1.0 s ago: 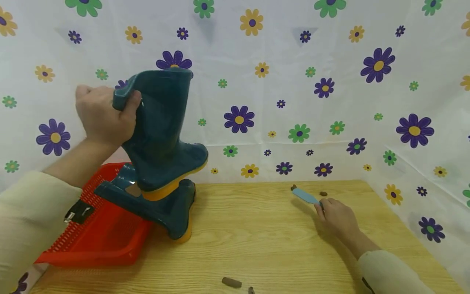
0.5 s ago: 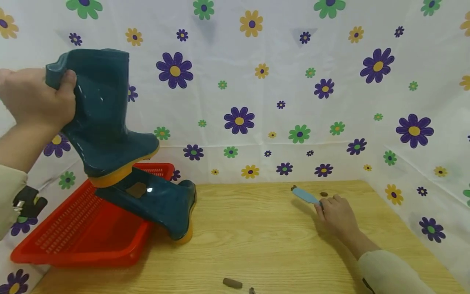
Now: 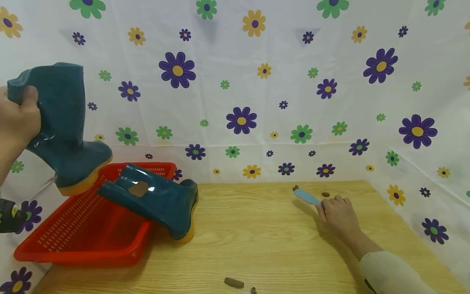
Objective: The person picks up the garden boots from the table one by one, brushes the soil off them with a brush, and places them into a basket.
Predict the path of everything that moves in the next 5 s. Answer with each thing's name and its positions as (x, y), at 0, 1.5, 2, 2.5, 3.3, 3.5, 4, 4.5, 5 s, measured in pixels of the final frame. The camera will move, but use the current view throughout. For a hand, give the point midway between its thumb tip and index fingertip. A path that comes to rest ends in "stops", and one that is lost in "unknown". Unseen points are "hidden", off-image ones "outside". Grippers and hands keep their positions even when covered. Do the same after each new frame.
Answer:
teal rubber boot with yellow sole: (62, 131) (67, 213) (119, 200) stops
teal rubber boot with soil patches: (157, 200) (157, 200) (157, 200) (170, 198) (190, 195) (209, 201) (222, 202) (228, 209) (229, 209)
left hand: (33, 95) (80, 185) (105, 171) unknown

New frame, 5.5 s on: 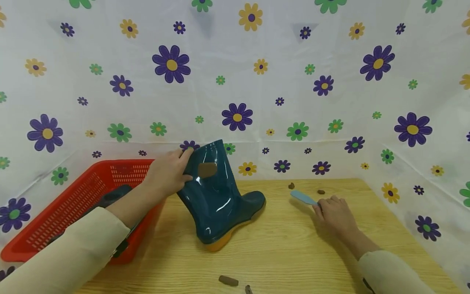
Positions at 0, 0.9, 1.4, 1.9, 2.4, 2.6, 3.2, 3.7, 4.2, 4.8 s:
light blue brush: (305, 198) (270, 197) (273, 202) (276, 206) (279, 210) (279, 212) (281, 210) (282, 207) stops
left hand: (189, 163) (186, 169) (188, 169) (185, 173) (184, 171) (183, 166) (191, 158) (192, 205) (209, 213) (211, 207)
right hand: (304, 204) (271, 204) (274, 210) (278, 215) (281, 219) (281, 219) (284, 215) (284, 212) (281, 208) (280, 208)

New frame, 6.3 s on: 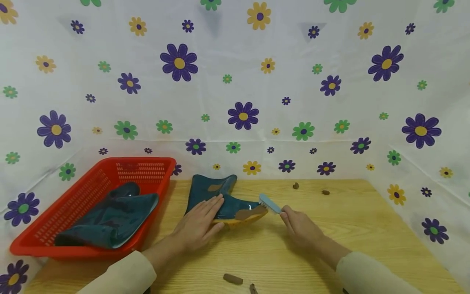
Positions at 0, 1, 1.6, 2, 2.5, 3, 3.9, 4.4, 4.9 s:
light blue brush: (272, 205) (276, 203) (283, 203) (274, 207) (276, 206) (277, 202) (272, 203) (264, 206) (262, 207)
right hand: (271, 211) (275, 207) (283, 207) (276, 210) (278, 205) (277, 203) (272, 204) (267, 205) (266, 208)

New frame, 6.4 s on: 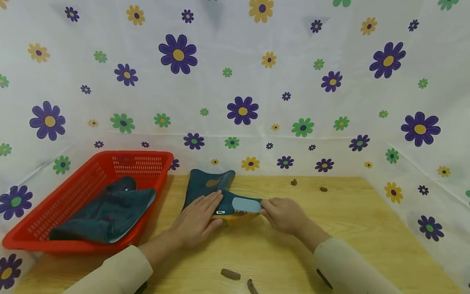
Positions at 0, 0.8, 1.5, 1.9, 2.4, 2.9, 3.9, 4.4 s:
light blue brush: (249, 206) (251, 203) (238, 213) (245, 223) (256, 220) (257, 223) (257, 234) (261, 232)
brown clump of soil: (241, 213) (241, 212) hidden hidden (235, 235) stops
right hand: (254, 208) (255, 206) (245, 212) (251, 218) (262, 217) (263, 218) (263, 226) (266, 225)

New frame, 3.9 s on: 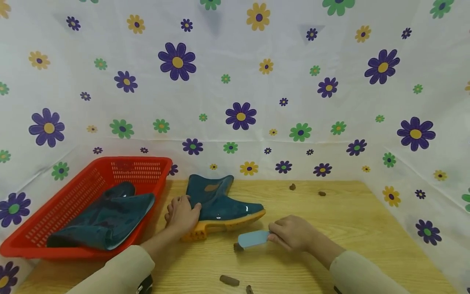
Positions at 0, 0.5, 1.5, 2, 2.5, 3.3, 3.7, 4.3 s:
teal rubber boot with soil patches: (217, 207) (217, 208) (213, 186) (215, 197) (217, 205) (223, 214) (223, 198) (229, 203)
light blue brush: (256, 238) (260, 236) (271, 226) (271, 225) (275, 219) (278, 217) (277, 215) (274, 214)
left hand: (190, 197) (185, 194) (184, 175) (195, 190) (193, 191) (198, 196) (200, 186) (205, 179)
right hand: (262, 230) (265, 229) (275, 223) (276, 222) (278, 219) (280, 217) stops

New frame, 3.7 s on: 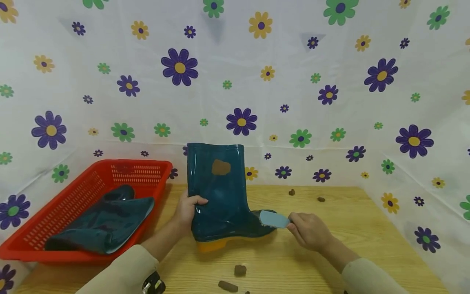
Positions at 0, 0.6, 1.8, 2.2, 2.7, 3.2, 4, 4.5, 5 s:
light blue brush: (276, 220) (274, 219) (261, 195) (243, 165) (240, 174) (231, 189) (236, 185) (235, 185) (239, 179)
left hand: (200, 190) (205, 182) (211, 159) stops
right hand: (279, 221) (278, 220) (262, 197) (244, 172) (241, 178) (234, 190) (238, 188) (236, 188) (239, 184)

